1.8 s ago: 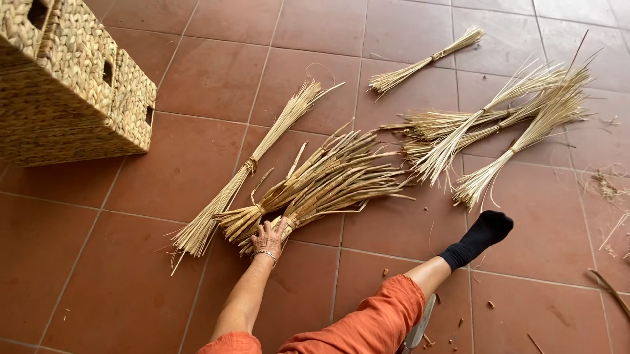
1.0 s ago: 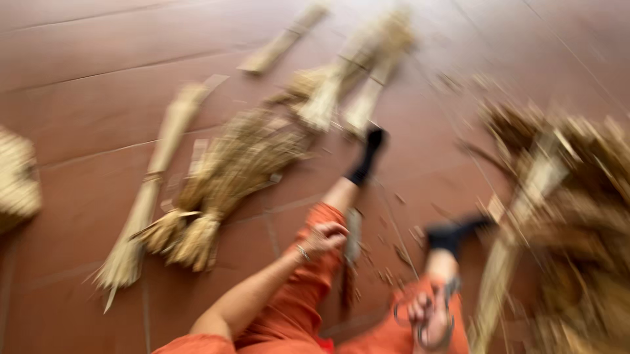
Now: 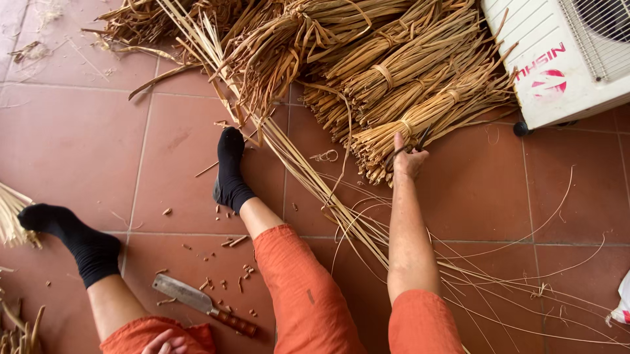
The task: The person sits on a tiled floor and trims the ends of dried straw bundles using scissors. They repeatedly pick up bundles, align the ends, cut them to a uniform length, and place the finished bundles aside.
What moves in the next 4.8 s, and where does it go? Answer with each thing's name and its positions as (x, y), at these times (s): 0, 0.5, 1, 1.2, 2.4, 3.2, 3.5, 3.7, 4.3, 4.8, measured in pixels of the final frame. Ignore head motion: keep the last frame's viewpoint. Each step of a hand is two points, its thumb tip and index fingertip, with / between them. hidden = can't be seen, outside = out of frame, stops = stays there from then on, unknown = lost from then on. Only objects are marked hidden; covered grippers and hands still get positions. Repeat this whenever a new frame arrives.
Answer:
golden tied straw bundle: (435, 110) (438, 114) (423, 185) (356, 190) (114, 317) (112, 352) outside outside outside outside
black metal scissors: (411, 147) (415, 153) (407, 265) (382, 290) outside (241, 309) (240, 296) (242, 302) (232, 331) (235, 321)
left hand: (173, 324)/(177, 307) (182, 314)/(186, 304) (219, 283)/(228, 271) (278, 247)/(281, 217) (158, 329)/(115, 307) outside/(150, 331) outside/(167, 342) outside/(161, 331) outside/(171, 350) outside
right hand: (394, 122)/(423, 141) (403, 146)/(413, 142) (394, 272)/(401, 256) (368, 305)/(375, 285) outside (235, 313)/(223, 304) (223, 302)/(218, 286) (224, 303)/(217, 284) (203, 337)/(197, 331) (212, 324)/(205, 318)

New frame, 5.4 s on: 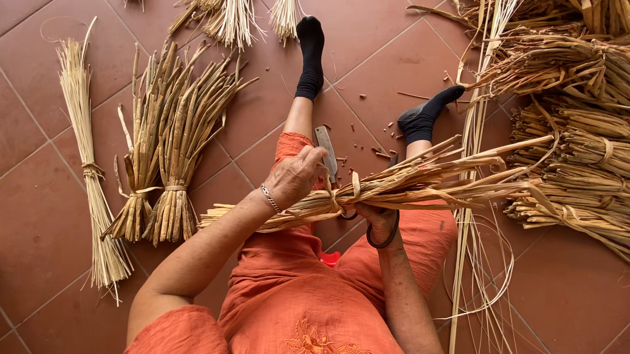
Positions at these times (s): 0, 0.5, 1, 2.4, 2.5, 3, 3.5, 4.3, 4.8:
golden tied straw bundle: (352, 195) (350, 195) (349, 202) (333, 194) (329, 194) (304, 176) (305, 188) stops
black metal scissors: (379, 211) (376, 210) (377, 213) (357, 212) (356, 212) (404, 211) (406, 216) (414, 216) (418, 218)
left hand: (322, 173)/(322, 164) (318, 221)/(323, 214) (329, 194)/(332, 190) (355, 212)/(353, 167) (354, 207)/(350, 167) (326, 178)/(319, 162) (320, 184)/(319, 162) (321, 189)/(323, 167) (320, 192)/(325, 168)
right hand: (357, 202)/(356, 192) (356, 205)/(356, 193) (355, 211)/(357, 194) (338, 203)/(337, 191) (335, 204)/(334, 192) (404, 210)/(389, 194) (406, 211)/(393, 192) (405, 210)/(412, 193) (413, 212)/(408, 203)

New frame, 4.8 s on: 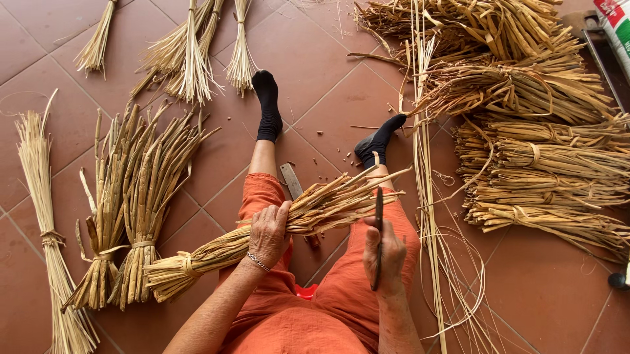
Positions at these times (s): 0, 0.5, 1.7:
black metal scissors: (378, 234) (362, 232) (346, 240)
left hand: (288, 224)/(289, 201) (290, 231)/(294, 205) (294, 232)/(302, 207)
right hand: (371, 229)/(368, 222) (347, 227)/(362, 223) (343, 232)/(333, 240)

